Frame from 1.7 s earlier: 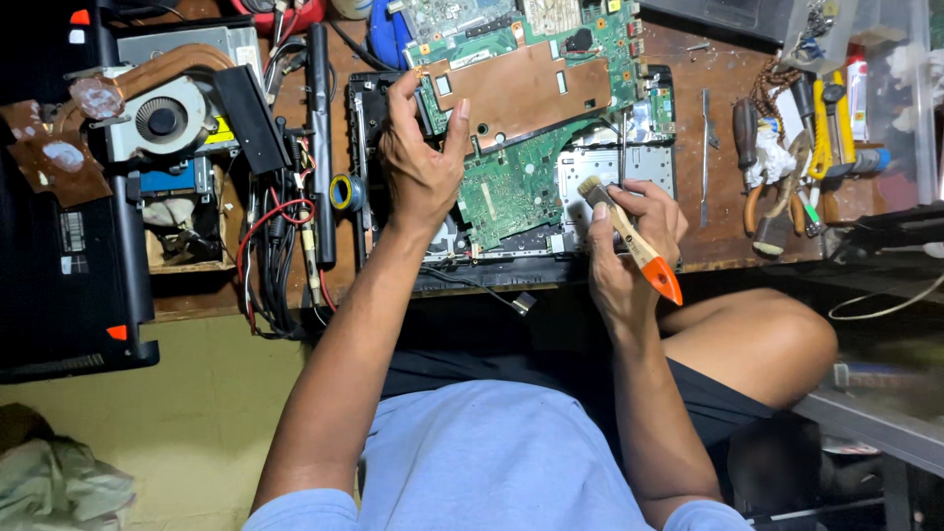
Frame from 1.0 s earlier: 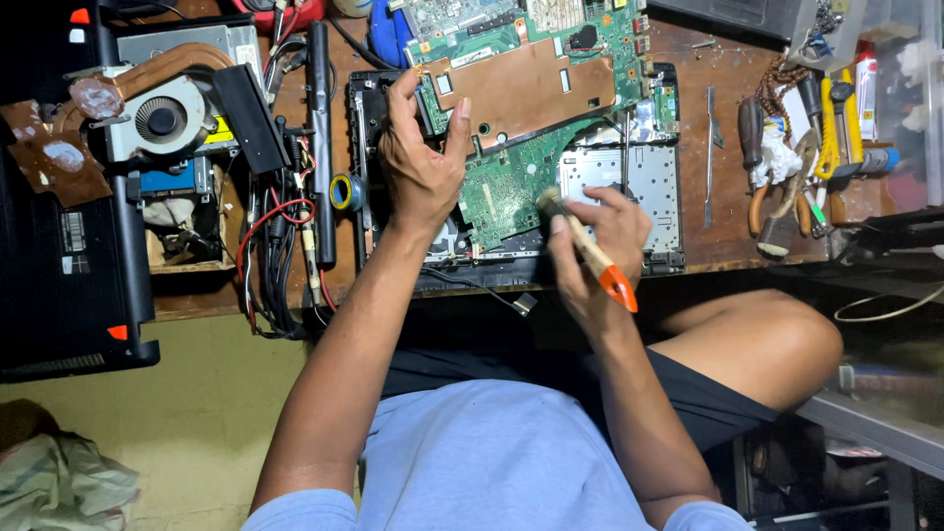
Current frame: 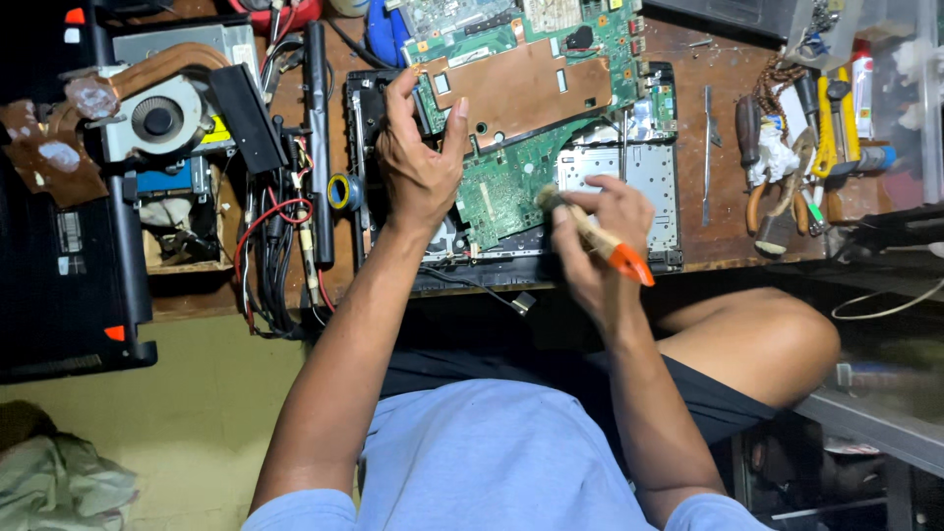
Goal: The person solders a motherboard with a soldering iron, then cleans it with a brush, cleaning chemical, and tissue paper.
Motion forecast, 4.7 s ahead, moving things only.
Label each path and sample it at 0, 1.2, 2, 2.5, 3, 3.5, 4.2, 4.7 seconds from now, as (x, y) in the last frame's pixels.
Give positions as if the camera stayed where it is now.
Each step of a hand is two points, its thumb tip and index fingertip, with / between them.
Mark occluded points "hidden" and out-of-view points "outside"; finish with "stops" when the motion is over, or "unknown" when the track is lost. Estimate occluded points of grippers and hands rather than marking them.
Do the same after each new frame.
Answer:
paintbrush with orange-tipped wooden handle: (596, 236) (628, 228) (565, 260) (621, 242) (577, 256) (574, 255) (572, 255) (610, 220)
right hand: (549, 222)/(554, 218) (593, 204)/(598, 191) (542, 233)/(547, 222) (591, 208)/(599, 195) (569, 234)/(549, 207) (571, 232)/(544, 203) (572, 228)/(544, 202) (576, 203)/(603, 191)

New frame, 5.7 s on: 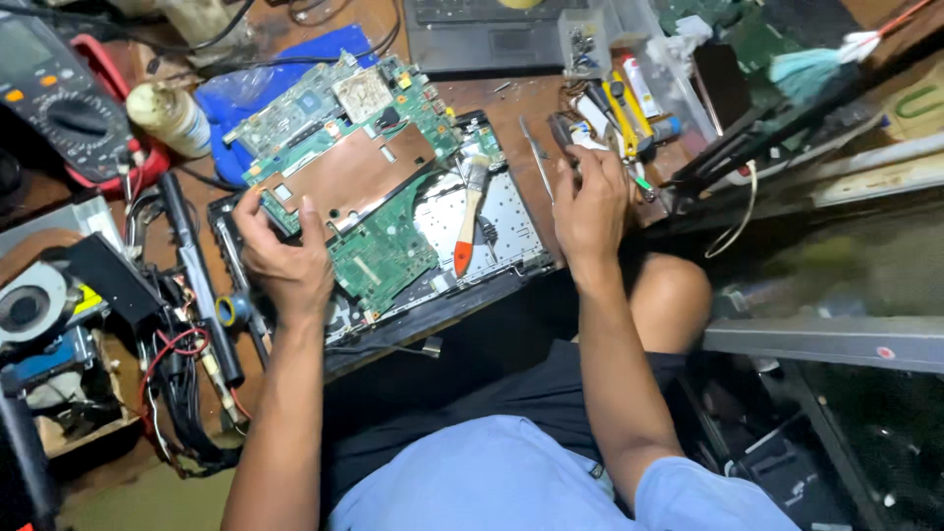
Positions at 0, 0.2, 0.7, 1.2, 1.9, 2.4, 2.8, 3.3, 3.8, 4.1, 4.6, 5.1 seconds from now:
crumpled white tissue: (584, 142) (584, 142) (580, 129) (380, 252) (385, 266) (369, 254) (367, 241) (361, 241) (364, 229) (358, 234) (341, 249) (336, 249)
left hand: (308, 208)/(266, 196) (303, 213)/(260, 202) (300, 211)/(252, 205) (288, 216)/(240, 209) (291, 214)/(254, 208) stops
right hand: (563, 167)/(565, 147) (583, 162)/(592, 142) (579, 150)/(578, 135) (406, 255)/(381, 244) (401, 268)/(389, 251) (387, 253)/(371, 241) (386, 237)/(378, 222) (358, 258)/(367, 235) (372, 237)/(367, 226) (364, 240)/(362, 230) (348, 261)/(346, 245) (343, 251)/(342, 246)

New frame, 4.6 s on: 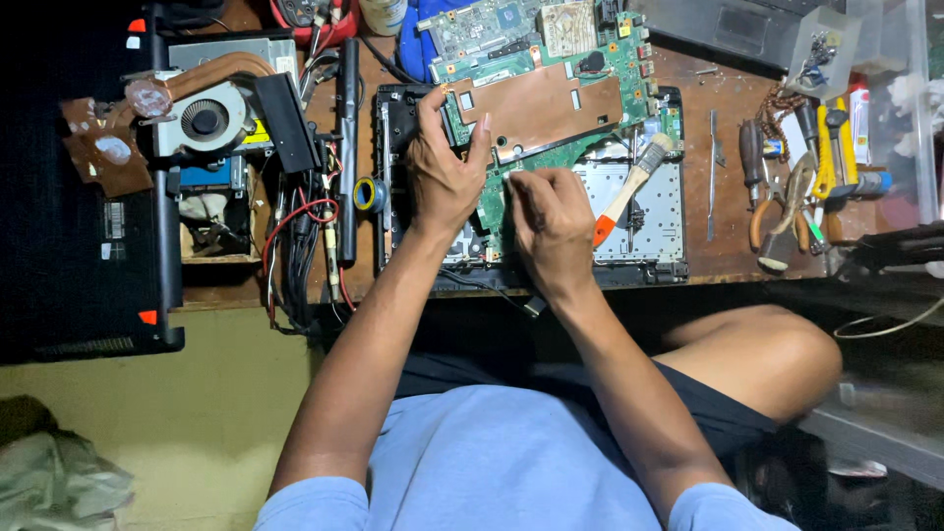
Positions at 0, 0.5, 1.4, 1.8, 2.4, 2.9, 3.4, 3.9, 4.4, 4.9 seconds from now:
crumpled white tissue: (510, 174) (507, 171) (495, 183) (491, 175) (486, 192) (510, 183) (491, 220) (484, 217) (516, 227) (508, 203)
right hand: (509, 188)/(516, 172) (511, 177)/(513, 171) (499, 187)/(502, 179) (493, 184)/(497, 181) (497, 196)/(501, 192) (508, 197)/(513, 193) (497, 235)/(498, 220) (495, 234)/(493, 214) (515, 246)/(524, 223) (513, 219)/(518, 195)

